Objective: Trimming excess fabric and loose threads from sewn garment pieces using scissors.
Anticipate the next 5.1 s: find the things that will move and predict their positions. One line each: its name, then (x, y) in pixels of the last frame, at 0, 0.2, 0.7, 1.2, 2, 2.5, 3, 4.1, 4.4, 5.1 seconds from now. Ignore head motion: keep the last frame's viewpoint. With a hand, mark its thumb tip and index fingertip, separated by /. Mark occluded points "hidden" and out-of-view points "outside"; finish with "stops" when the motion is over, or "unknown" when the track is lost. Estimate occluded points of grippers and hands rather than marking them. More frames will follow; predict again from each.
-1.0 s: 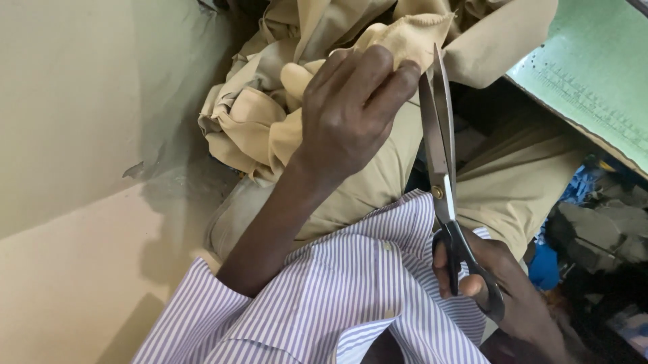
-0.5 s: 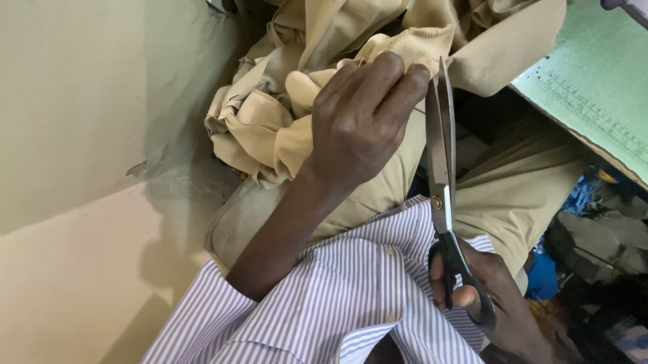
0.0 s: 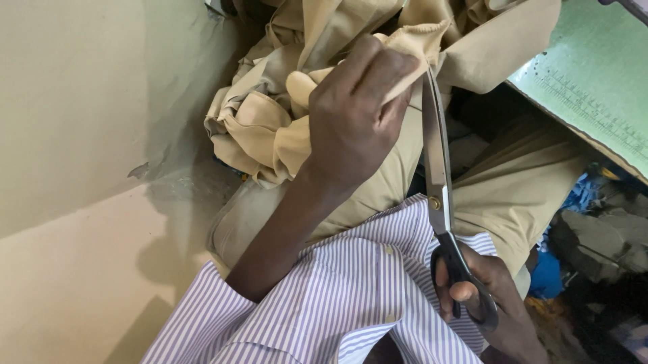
black-handled tailor scissors: (439, 203) (447, 209) (575, 224) (414, 204) (367, 197) (381, 196) (420, 211) (397, 210) (405, 211) (423, 197)
beige sewn garment fabric: (395, 45) (416, 45) (483, 79) (345, 79) (278, 102) (291, 106) (351, 102) (332, 90) (322, 93) (363, 83)
left hand: (415, 71)/(412, 65) (413, 59)/(411, 52) (456, 179)/(455, 164) (265, 119)/(264, 103) (229, 96)/(226, 116) (254, 100)/(240, 111) (338, 120)/(324, 95) (334, 92)/(328, 113) (327, 98)/(327, 113) (361, 84)/(357, 65)
right hand: (454, 279)/(439, 288) (463, 287)/(444, 292) (575, 333)/(512, 299) (435, 287)/(435, 292) (401, 279)/(402, 265) (407, 275)/(424, 272) (441, 288)/(441, 293) (433, 288)/(414, 293) (422, 296)/(426, 296) (447, 275)/(436, 284)

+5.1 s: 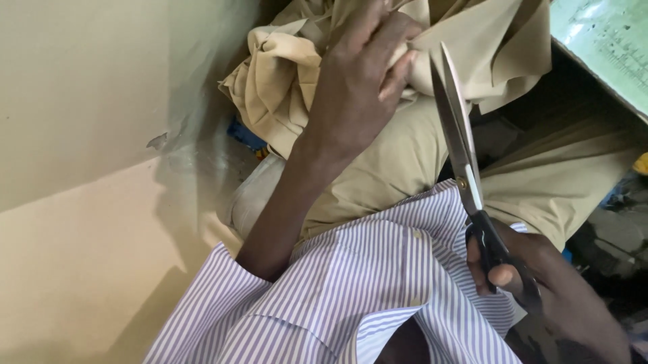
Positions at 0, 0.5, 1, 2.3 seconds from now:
black-handled tailor scissors: (468, 184) (480, 165) (502, 159) (536, 150)
beige sewn garment fabric: (417, 56) (392, 15) (396, 17) (500, 5)
left hand: (414, 57)/(415, 34) (370, 21)/(386, 40) (382, 19)/(394, 52) outside
right hand: (495, 267)/(472, 274) (504, 253)/(496, 243) (520, 247)/(530, 242) (578, 246)/(510, 243)

